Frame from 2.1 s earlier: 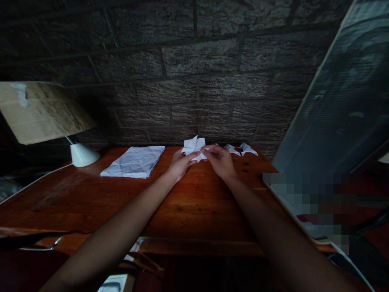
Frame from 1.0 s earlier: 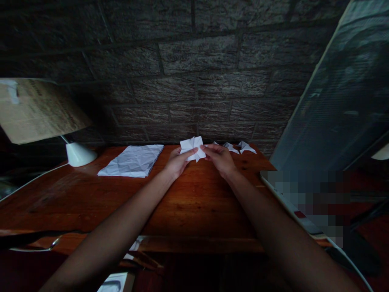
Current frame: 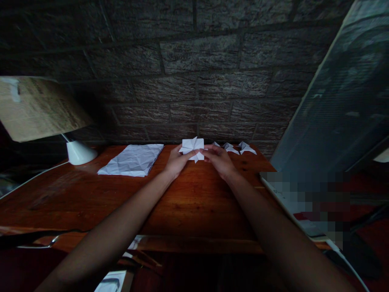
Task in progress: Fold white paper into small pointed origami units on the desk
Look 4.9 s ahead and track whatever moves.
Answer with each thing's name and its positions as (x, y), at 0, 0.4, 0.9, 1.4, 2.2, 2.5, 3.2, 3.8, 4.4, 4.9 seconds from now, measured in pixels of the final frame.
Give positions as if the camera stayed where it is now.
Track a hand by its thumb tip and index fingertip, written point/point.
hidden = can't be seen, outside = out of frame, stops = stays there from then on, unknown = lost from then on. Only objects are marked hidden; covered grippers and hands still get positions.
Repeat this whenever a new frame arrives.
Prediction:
white folded origami paper: (194, 148) (202, 158) (200, 157) (200, 144) (198, 140) (199, 145) (199, 156) (197, 154) (193, 156) (190, 155)
left hand: (199, 151)/(196, 145) (206, 158)/(203, 151) (201, 152)/(198, 148) (198, 151)/(197, 150) (194, 145)/(189, 136) (196, 149)/(193, 140) (199, 149)/(196, 147) (199, 148)/(198, 147) (196, 146)/(195, 147) (191, 142)/(190, 146)
right hand: (199, 148)/(202, 149) (203, 146)/(204, 147) (201, 153)/(200, 150) (204, 151)/(204, 143) (203, 152)/(202, 143) (206, 143)/(213, 131) (201, 148)/(203, 148) (201, 148)/(203, 145) (201, 152)/(194, 149) (195, 157)/(188, 154)

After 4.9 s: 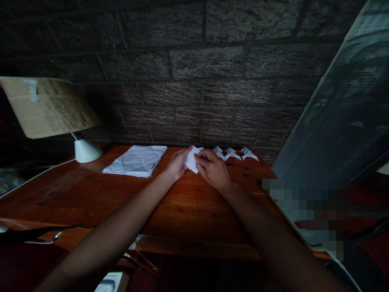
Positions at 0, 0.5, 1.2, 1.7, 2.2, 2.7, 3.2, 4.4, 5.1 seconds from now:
right hand: (198, 161)/(191, 157) (197, 156)/(198, 158) (195, 163)/(195, 165) (194, 162)/(195, 164) (193, 163)/(196, 168) (194, 164)/(196, 170) (194, 164)/(195, 169) (194, 162)/(194, 165) (195, 163)/(196, 166)

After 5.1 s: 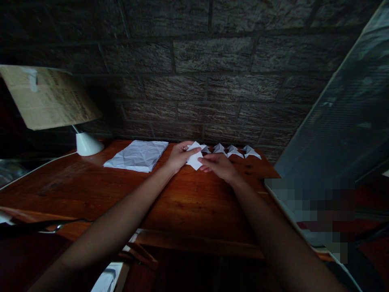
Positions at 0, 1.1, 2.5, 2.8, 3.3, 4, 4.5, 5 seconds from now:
white folded origami paper: (195, 157) (198, 156) (203, 147) (204, 147) (209, 145) (204, 145) (204, 151) (203, 151)
right hand: (196, 159)/(197, 163) (201, 157)/(202, 162) (204, 156)/(203, 149) (205, 150)/(204, 149) (210, 147)/(214, 138) (208, 147)/(209, 144) (207, 147)/(213, 140) (207, 147)/(210, 146)

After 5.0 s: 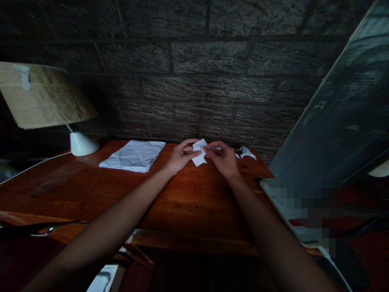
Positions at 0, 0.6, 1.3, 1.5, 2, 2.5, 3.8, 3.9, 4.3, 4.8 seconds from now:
white folded origami paper: (200, 152) (200, 152) (204, 148) (206, 145) (205, 150) (204, 151) (202, 153) stops
left hand: (202, 153)/(199, 141) (202, 152)/(199, 145) (199, 150)/(195, 141) (198, 148)/(197, 145) (197, 148)/(198, 146) (196, 151)/(196, 145) (196, 154)/(196, 149) (196, 153)/(196, 147) (194, 147)/(193, 140) (194, 147)/(192, 142)
right hand: (204, 147)/(208, 147) (203, 155)/(203, 146) (204, 151)/(208, 148) (207, 148)/(210, 148) (205, 148)/(213, 135) (204, 149)/(206, 143) (203, 154)/(206, 148) stops

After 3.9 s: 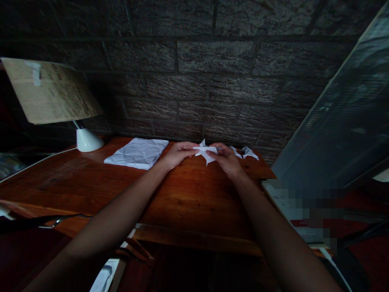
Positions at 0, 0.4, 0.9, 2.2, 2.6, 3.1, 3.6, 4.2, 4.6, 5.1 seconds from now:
left hand: (199, 152)/(199, 146) (197, 146)/(197, 139) (197, 146)/(195, 141) (196, 142)/(195, 141) (195, 138)/(194, 144) (198, 141)/(196, 141) (198, 143)/(199, 142) (195, 139)/(194, 143) (200, 140)/(196, 147) (201, 144)/(200, 145)

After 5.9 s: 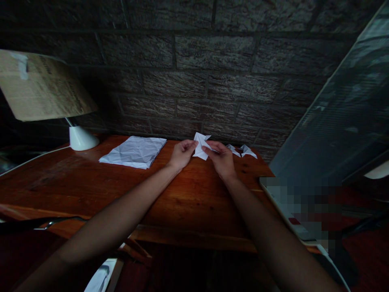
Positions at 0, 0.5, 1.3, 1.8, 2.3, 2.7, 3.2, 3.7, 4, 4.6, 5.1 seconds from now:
white folded origami paper: (202, 145) (202, 146) (201, 145) (204, 143) (207, 142) (207, 141) (208, 141) (206, 142) (205, 141) (199, 148) (196, 151)
left hand: (201, 141)/(199, 147) (201, 144)/(199, 145) (198, 143)/(196, 145) (201, 148)/(199, 143) (203, 148)/(200, 142) (204, 146)/(201, 152) (204, 146)/(202, 155) (203, 144)/(200, 152) (200, 142)/(198, 145) (194, 137)/(197, 137) (194, 139)/(193, 140)
right hand: (203, 147)/(206, 143) (204, 146)/(205, 143) (200, 150)/(204, 143) (205, 147)/(208, 141) (206, 145)/(209, 140) (208, 145)/(210, 139) (208, 144)/(210, 139) (207, 145)/(210, 140) (206, 145)/(209, 139) (199, 152)/(202, 145) (198, 153)/(200, 146)

